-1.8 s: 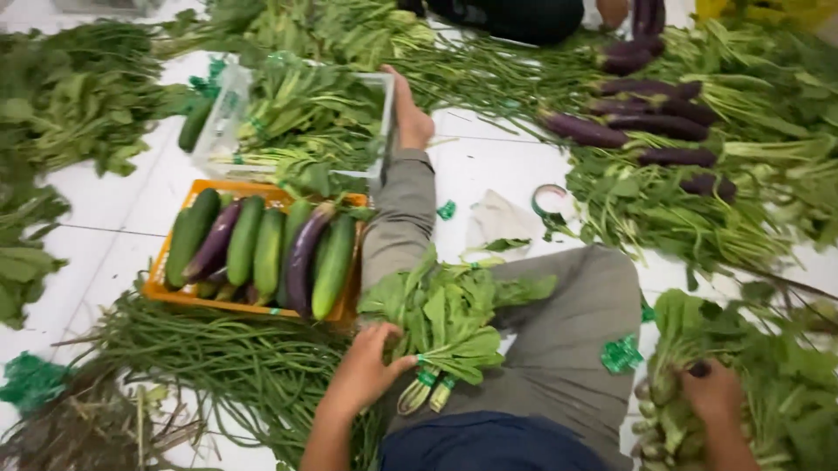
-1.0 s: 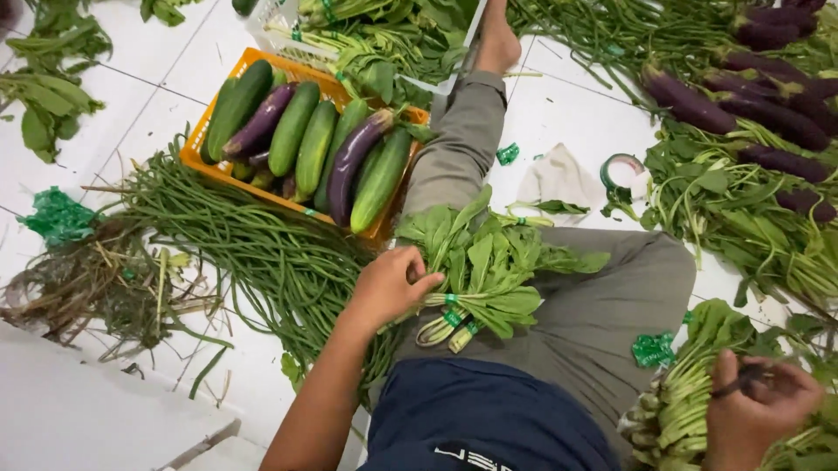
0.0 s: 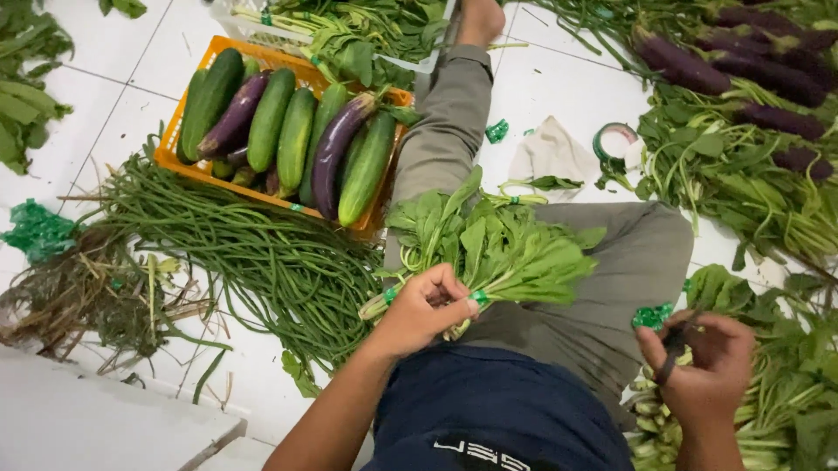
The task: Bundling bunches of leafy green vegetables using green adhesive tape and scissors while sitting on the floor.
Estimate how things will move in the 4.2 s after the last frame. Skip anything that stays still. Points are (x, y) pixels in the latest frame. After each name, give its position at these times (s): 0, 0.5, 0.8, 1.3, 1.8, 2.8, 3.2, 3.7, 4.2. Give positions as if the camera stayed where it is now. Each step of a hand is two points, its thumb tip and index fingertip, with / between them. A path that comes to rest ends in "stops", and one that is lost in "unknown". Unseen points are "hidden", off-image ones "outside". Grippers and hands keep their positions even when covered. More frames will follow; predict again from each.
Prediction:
black scissors: (674, 345) (642, 376) (604, 410) (568, 399) (564, 393) (594, 349) (611, 345) (625, 335) (663, 335)
leafy green bunch: (517, 279) (522, 274) (511, 268) (509, 270) (516, 270) (536, 287) (524, 286) (483, 261) (435, 261)
green tape strip: (479, 298) (505, 328) (530, 319) (522, 322) (527, 325) (558, 338) (572, 343) (575, 330) (641, 328)
left hand: (471, 308)/(452, 303) (499, 333)/(516, 327) (525, 331)/(530, 318) (518, 335)/(509, 322) (527, 345)/(517, 332) (547, 362)/(564, 328) (550, 368)/(553, 332) (493, 281)/(489, 318) (446, 270)/(444, 305)
right hand: (649, 343)/(703, 323) (604, 394)/(649, 351) (584, 455)/(597, 380) (563, 454)/(572, 392) (557, 441)/(567, 384) (571, 370)/(602, 342) (577, 352)/(612, 328) (601, 340)/(637, 314) (663, 329)/(683, 322)

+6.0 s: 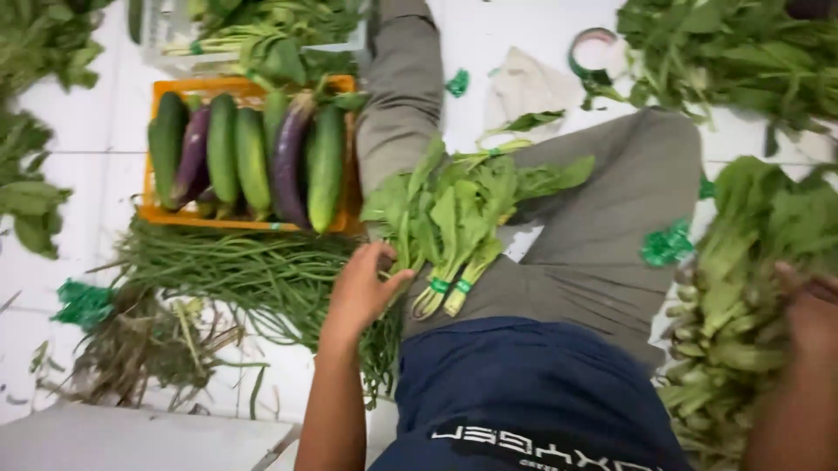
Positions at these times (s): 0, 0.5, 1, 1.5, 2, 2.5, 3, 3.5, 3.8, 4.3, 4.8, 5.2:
black scissors: hidden (828, 276) (776, 244) (558, 308) (589, 297) (572, 366) (561, 364) (554, 363) (555, 360) (551, 353) stops
slender leafy green bunch: (403, 242) (405, 240) (407, 243) (492, 237) (490, 244) (463, 240) (465, 240) (470, 243) (467, 241) (464, 240) (469, 239) (481, 237)
green tape strip: hidden hidden (392, 304) (520, 294) (534, 288) (499, 287) (501, 287) (506, 293) (502, 291) (502, 292) (501, 290) (509, 290)
left hand: (408, 278)/(392, 259) (402, 286)/(390, 272) (407, 262)/(409, 256) (503, 276)/(494, 233) (512, 273)/(513, 270) (479, 264)/(488, 253) (478, 264)/(491, 253) (486, 270)/(495, 257) (483, 266)/(492, 255) (483, 270)/(492, 258) (487, 269)/(491, 260) (496, 265)/(503, 259)
right hand: (797, 270)/(805, 288) (815, 229)/(810, 239) (747, 239)/(782, 219) (535, 339)/(550, 297) (549, 317)/(577, 279) (552, 413)/(547, 344) (552, 422)/(537, 355) (544, 417)/(538, 355) (546, 415)/(537, 351) (540, 406)/(536, 342) (532, 392)/(535, 334) (539, 393)/(542, 336)

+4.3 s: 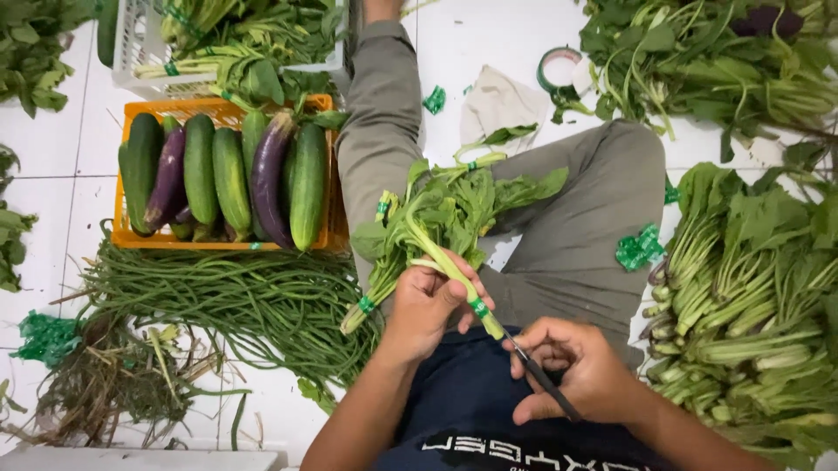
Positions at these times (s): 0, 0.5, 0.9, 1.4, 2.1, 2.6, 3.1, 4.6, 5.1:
black scissors: (530, 365) (527, 359) (531, 363) (550, 341) (559, 362) (555, 356) (544, 349) (575, 302) (546, 303)
slender leafy green bunch: (439, 259) (440, 259) (452, 256) (466, 260) (461, 256) (464, 256) (444, 250) (429, 244) (450, 252)
green tape strip: (479, 307) (477, 306) (485, 306) (500, 311) (497, 301) (497, 303) (479, 297) (484, 291) (500, 296)
left hand: (459, 287)/(468, 273) (464, 285)/(468, 275) (472, 281)/(479, 274) (487, 286)/(493, 273) (479, 281)/(494, 255) (481, 283)/(501, 249) (462, 266)/(474, 261) (466, 263)/(446, 251) (486, 270)/(474, 255)
right hand: (523, 419)/(516, 355) (514, 405)/(514, 346) (522, 406)/(521, 348) (544, 390)/(537, 329) (561, 418)/(541, 356) (565, 400)/(538, 348) (535, 390)/(531, 346) (543, 338)/(562, 289) (509, 303)/(527, 278)

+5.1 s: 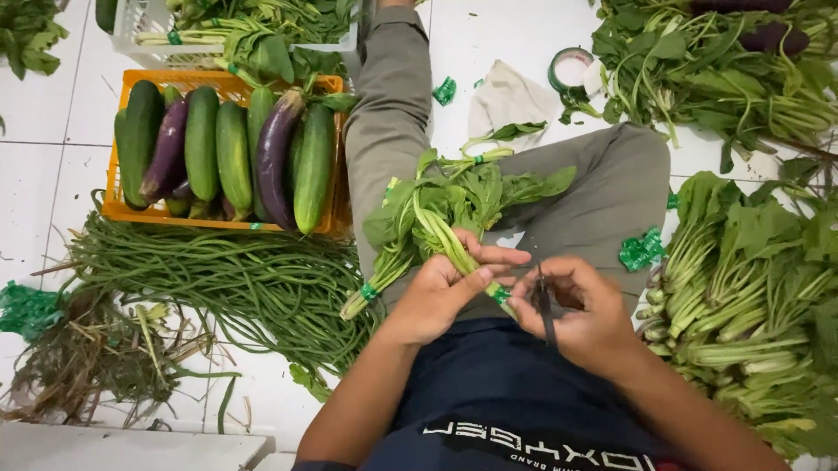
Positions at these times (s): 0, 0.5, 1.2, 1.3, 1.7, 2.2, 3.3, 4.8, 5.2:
black scissors: (543, 304) (541, 304) (556, 306) (559, 296) (572, 260) (671, 260) (613, 276) hidden (671, 288)
slender leafy green bunch: (452, 249) (457, 246) (466, 251) (466, 251) (450, 248) (448, 256) (453, 248) (428, 248) (448, 249)
green tape strip: (499, 294) (496, 302) (497, 310) (498, 307) (473, 307) (467, 309) (479, 299) (461, 296) (477, 304)
left hand: (488, 268)/(476, 252) (484, 270)/(490, 245) (490, 282)/(501, 250) (491, 280)/(502, 252) (471, 265)/(479, 257) (462, 268)/(470, 265) (451, 242)/(463, 260) (429, 243)/(442, 262) (476, 259)/(472, 272)
right hand: (506, 302)/(526, 278) (508, 310)/(524, 283) (536, 324)/(541, 287) (539, 315)/(547, 275) (544, 267)/(569, 235) (655, 274)/(669, 244) (582, 295)/(603, 259) (649, 316)/(648, 285) (635, 296)/(657, 274)

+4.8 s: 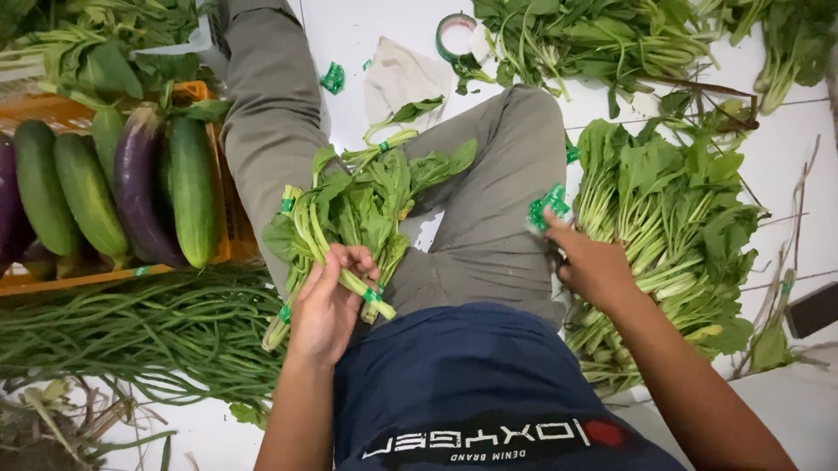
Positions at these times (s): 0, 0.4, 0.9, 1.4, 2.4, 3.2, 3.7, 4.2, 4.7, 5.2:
black scissors: hidden (567, 236) (487, 272) (492, 257) (578, 215) (543, 251) (459, 301) (457, 299) (466, 292) (472, 294)
slender leafy green bunch: (325, 255) (346, 252) (398, 252) (393, 252) (377, 250) (354, 266) (375, 263) (383, 256) (413, 239) (425, 242)
green tape strip: (371, 296) (388, 300) hidden hidden hidden (389, 301) (417, 298) (424, 297) (432, 286) (436, 293)
left hand: (324, 250)/(343, 266) (377, 255)/(377, 269) (440, 295)/(438, 277) (434, 284)/(431, 274) (414, 287)/(406, 251) (342, 248)/(364, 262) (366, 254)/(387, 270) (422, 278)/(407, 248) (439, 310)/(424, 265) (438, 320)/(437, 276)
right hand: (558, 265)/(552, 236) (540, 251)/(555, 225) (469, 301)/(472, 262) (463, 279)/(478, 238) (559, 220)/(566, 200) (514, 256)/(536, 224) (431, 315)/(440, 286) (436, 300)/(442, 280) (440, 295)/(447, 277) (446, 297)/(457, 277)

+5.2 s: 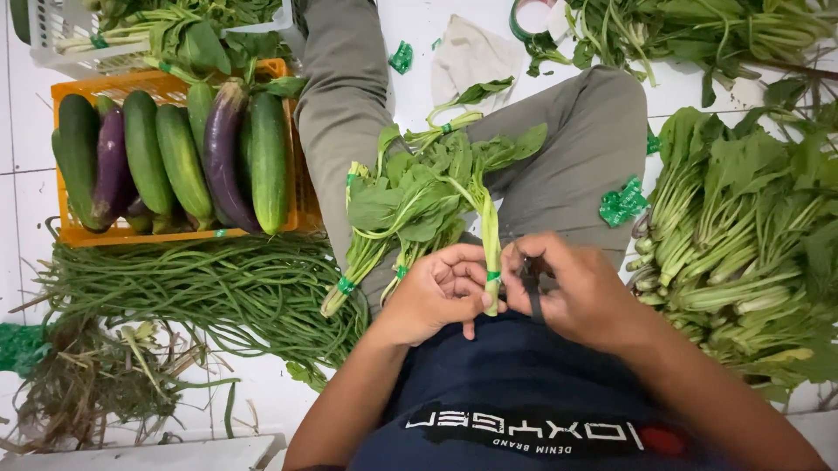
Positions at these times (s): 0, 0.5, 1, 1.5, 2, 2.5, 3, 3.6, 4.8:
black scissors: (532, 281) (545, 292) (527, 287) (554, 269) (576, 272) (584, 273) (627, 211) (640, 219) (669, 220)
slender leafy green bunch: (486, 222) (478, 232) (473, 230) (482, 226) (490, 231) (454, 238) (405, 238) (394, 232) (409, 232)
green tape strip: (492, 276) (494, 284) (485, 281) (497, 272) (505, 278) (503, 278) (558, 229) hidden hidden
left hand: (491, 304)/(495, 259) (491, 308)/(487, 267) (491, 298)/(479, 268) (493, 286)/(486, 261) (495, 291)/(510, 262) (471, 286)/(488, 264) (407, 272)/(432, 295) (402, 256)/(434, 273) (412, 248)/(448, 246)
right hand: (503, 281)/(517, 262) (510, 295)/(529, 279) (492, 282)/(511, 270) (506, 264)/(542, 256) (527, 271)/(571, 262) (526, 278)/(578, 264) (590, 219)/(626, 196) (617, 227)/(637, 208) (642, 209)/(677, 198)

